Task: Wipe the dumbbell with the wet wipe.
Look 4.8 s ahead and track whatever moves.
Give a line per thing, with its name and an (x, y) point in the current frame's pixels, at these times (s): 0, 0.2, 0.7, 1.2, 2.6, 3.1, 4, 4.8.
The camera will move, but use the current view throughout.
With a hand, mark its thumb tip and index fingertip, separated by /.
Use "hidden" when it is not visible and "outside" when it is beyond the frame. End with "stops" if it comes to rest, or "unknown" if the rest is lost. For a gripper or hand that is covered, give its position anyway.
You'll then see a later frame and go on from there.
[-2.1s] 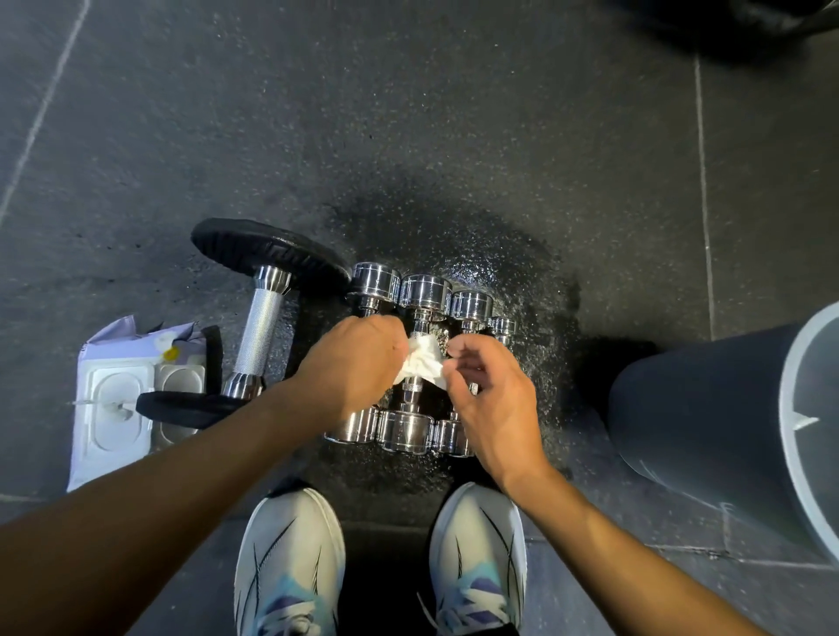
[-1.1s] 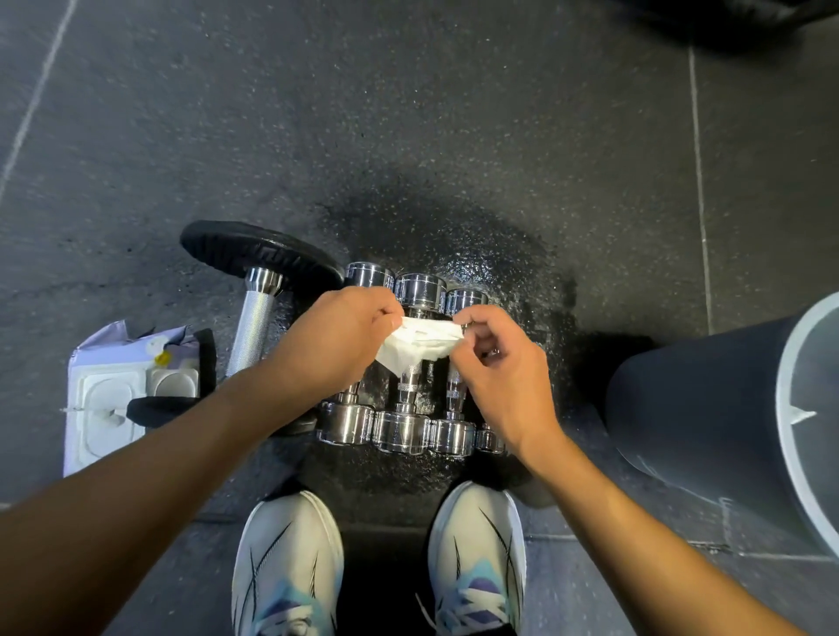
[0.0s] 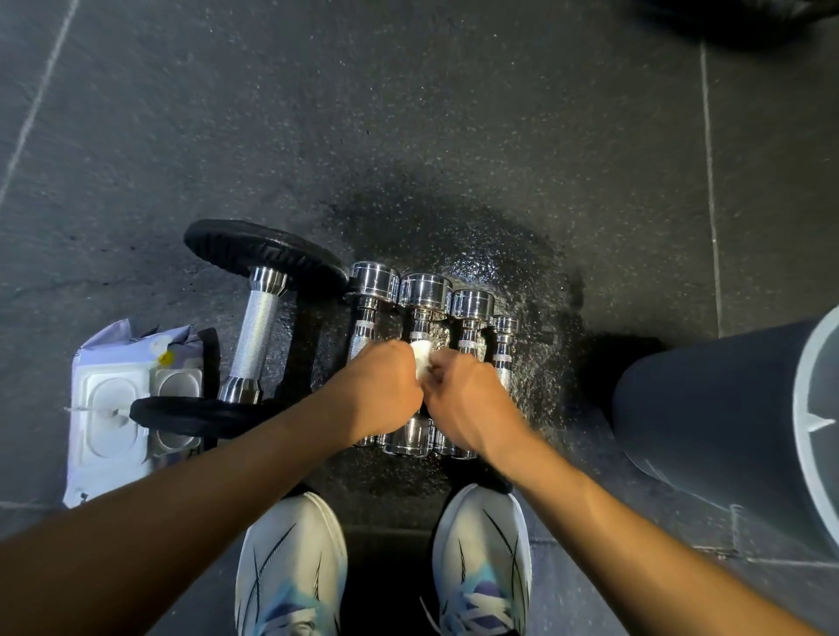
white wet wipe: (421, 355) (423, 337) (420, 370) (425, 323) (366, 313) (366, 315) (354, 367) (352, 369)
left hand: (404, 373)/(407, 372) (407, 360)/(424, 348) (400, 383)/(406, 391) (417, 339)/(444, 336) (356, 324)/(352, 296) (353, 331)/(360, 323) (333, 356)/(345, 363) (329, 345)/(347, 356)
right hand: (425, 370)/(431, 378) (427, 354)/(418, 354) (420, 394)/(414, 400) (431, 358)/(407, 345) (403, 336)/(383, 299) (376, 362)/(375, 312) (364, 386)/(368, 364) (375, 382)/(367, 350)

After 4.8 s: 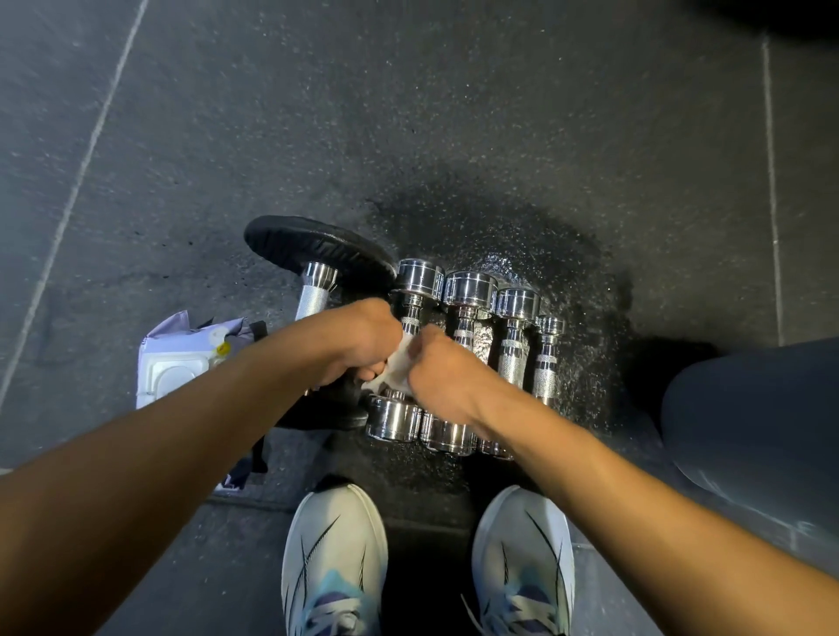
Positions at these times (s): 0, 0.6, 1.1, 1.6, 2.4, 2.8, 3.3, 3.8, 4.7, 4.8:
white wet wipe: (397, 365) (411, 326) (401, 386) (412, 313) (411, 309) (407, 357) (395, 370) (389, 374) (409, 321) (412, 310)
left hand: (375, 340)/(393, 352) (395, 325)/(404, 319) (397, 380)/(384, 391) (393, 326)/(409, 320) (395, 344)/(396, 344) (394, 377)/(396, 391) (376, 377)/(391, 377) (379, 370)/(392, 378) (398, 299)/(407, 327) (395, 298)/(407, 328)
right hand: (420, 378)/(411, 347) (422, 354)/(416, 322) (415, 397)/(406, 385) (416, 347)/(400, 319) (409, 371)/(412, 312) (401, 413)/(405, 381) (400, 403)/(402, 371) (387, 400)/(396, 377) (399, 350)/(406, 328) (394, 337)/(406, 302)

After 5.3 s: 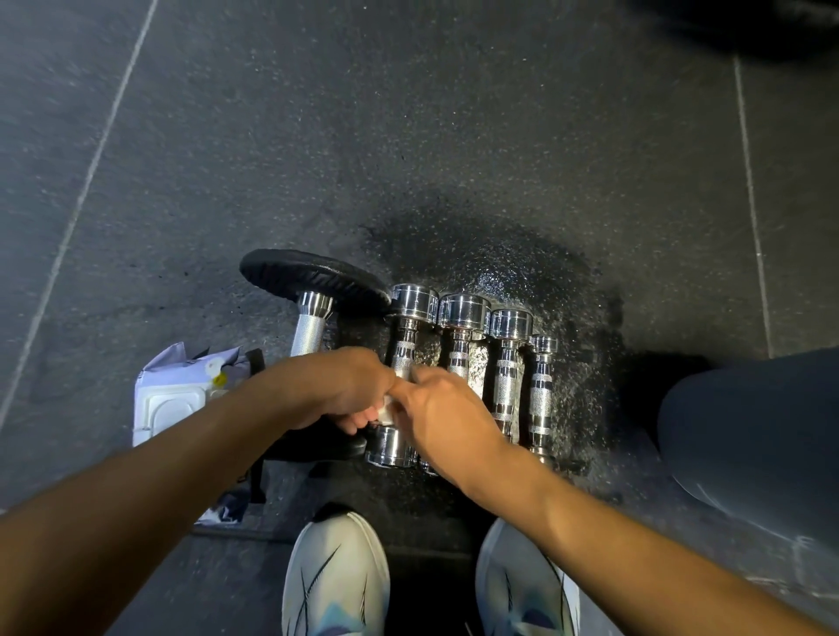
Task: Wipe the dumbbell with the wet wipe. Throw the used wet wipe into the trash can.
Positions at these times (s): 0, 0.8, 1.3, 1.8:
white wet wipe: (388, 409) (409, 322) (528, 159) hidden
left hand: (388, 378)/(388, 408) (405, 340)/(418, 336) (567, 148)/(536, 102) unknown
right hand: (397, 407)/(388, 398) (421, 334)/(404, 326) (550, 153)/(541, 132) unknown

